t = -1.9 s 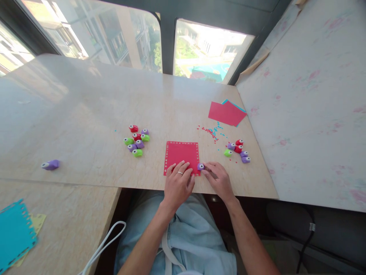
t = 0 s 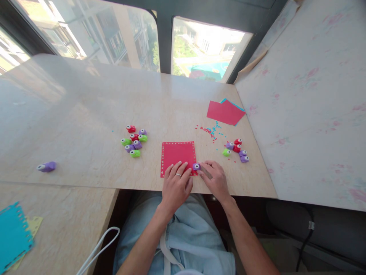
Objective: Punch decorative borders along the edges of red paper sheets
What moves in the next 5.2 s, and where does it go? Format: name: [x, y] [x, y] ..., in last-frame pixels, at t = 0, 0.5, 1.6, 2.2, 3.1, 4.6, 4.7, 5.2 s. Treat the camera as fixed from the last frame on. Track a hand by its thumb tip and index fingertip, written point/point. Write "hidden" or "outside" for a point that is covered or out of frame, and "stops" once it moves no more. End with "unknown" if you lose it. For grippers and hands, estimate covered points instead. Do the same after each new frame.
purple craft punch: [196, 167] [197, 167] [196, 168] [195, 167] [196, 167] [200, 164] [200, 164] [206, 159]
right hand: [199, 170]/[198, 163] [199, 170]/[199, 162] [197, 164]/[200, 168] [197, 164]/[201, 170] [196, 164]/[202, 168] [199, 166]/[200, 163] [198, 167]/[199, 161] [203, 162]/[206, 158]

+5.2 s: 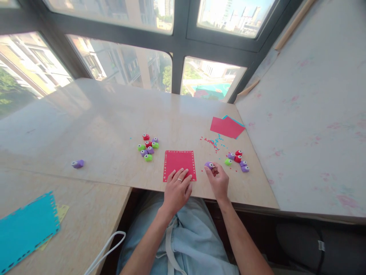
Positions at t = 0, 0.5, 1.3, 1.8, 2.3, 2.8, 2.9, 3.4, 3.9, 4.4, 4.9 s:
purple craft punch: [210, 165] [176, 156] [157, 149] stops
left hand: [191, 184]/[193, 177] [195, 190]/[197, 184] [196, 189]/[197, 181] [195, 186]/[198, 178] [192, 185]/[195, 176] [192, 185]/[196, 176] [193, 185]/[197, 177] [193, 186]/[197, 177] [193, 182]/[193, 169] [192, 171]/[194, 168] [191, 173]/[194, 170]
right hand: [207, 167]/[210, 165] [174, 158]/[175, 155] [160, 152]/[157, 146] [215, 168]/[215, 163] [211, 152]/[212, 148] [241, 167]/[238, 165] [245, 163]/[243, 161] [236, 163]/[231, 157] [234, 164]/[230, 159] [230, 163]/[228, 158] [232, 162]/[232, 156]

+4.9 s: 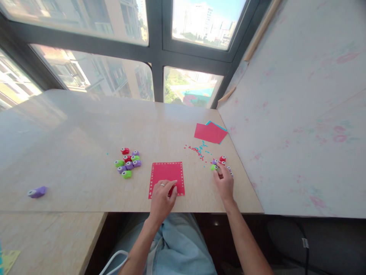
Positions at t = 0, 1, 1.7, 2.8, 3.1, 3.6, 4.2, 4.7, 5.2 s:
red craft punch: [221, 164] [221, 166] [217, 173] [187, 186] [190, 185] [188, 186] [189, 182] stops
left hand: [175, 187]/[178, 183] [175, 188]/[177, 183] [175, 189]/[178, 185] [178, 194]/[179, 185] [176, 193]/[179, 184] [179, 195]/[180, 183] [174, 191]/[176, 180] stops
right hand: [216, 171]/[216, 164] [219, 169]/[227, 159] [212, 171]/[213, 169] [185, 188]/[185, 183] [187, 187]/[189, 183] [184, 189]/[189, 185] [186, 183]/[190, 176] stops

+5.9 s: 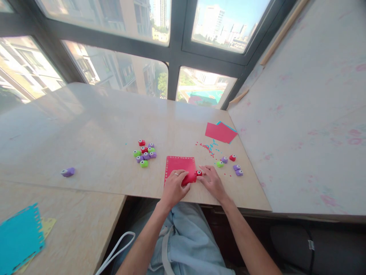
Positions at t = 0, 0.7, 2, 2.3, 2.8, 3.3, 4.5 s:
right hand: [199, 176]/[198, 167] [200, 177]/[197, 173] [199, 177]/[197, 173] [199, 177]/[197, 173] [198, 178]/[197, 173] [199, 177]/[198, 173] [197, 181]/[195, 177]

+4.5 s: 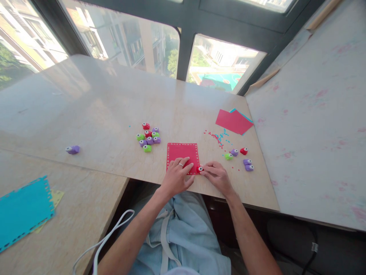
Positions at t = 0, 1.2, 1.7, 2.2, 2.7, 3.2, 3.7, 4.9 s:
left hand: [192, 176]/[194, 167] [192, 173]/[194, 166] [192, 173]/[194, 166] [187, 170]/[191, 167] [181, 165]/[185, 164] [181, 166]/[185, 165] stops
right hand: [202, 172]/[200, 167] [203, 171]/[199, 167] [202, 171]/[200, 165] [203, 165]/[205, 169] [199, 166]/[206, 169] [199, 167]/[208, 170] [199, 167]/[206, 170] [200, 167]/[204, 168]

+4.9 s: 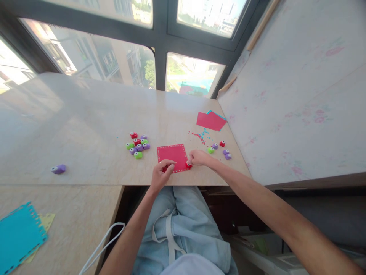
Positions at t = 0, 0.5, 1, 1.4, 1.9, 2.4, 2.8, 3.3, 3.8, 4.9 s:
red craft punch: [189, 164] [189, 165] [189, 164] [190, 164] [194, 162] [193, 163] [193, 162] [194, 159] stops
left hand: [173, 165]/[176, 165] [175, 165]/[177, 165] [175, 165]/[178, 165] [175, 166]/[179, 165] [176, 166]/[179, 165] [183, 171]/[181, 161] [186, 167]/[182, 161] [187, 168]/[182, 156] [183, 165]/[181, 155] [182, 166]/[183, 156]
right hand: [188, 163]/[192, 164] [189, 160]/[194, 163] [187, 167]/[188, 165] [190, 166]/[189, 164] [194, 163]/[193, 162] [194, 164]/[193, 162] [193, 163]/[193, 162] [194, 161]/[194, 159] [198, 163]/[194, 160] [187, 162]/[184, 163]

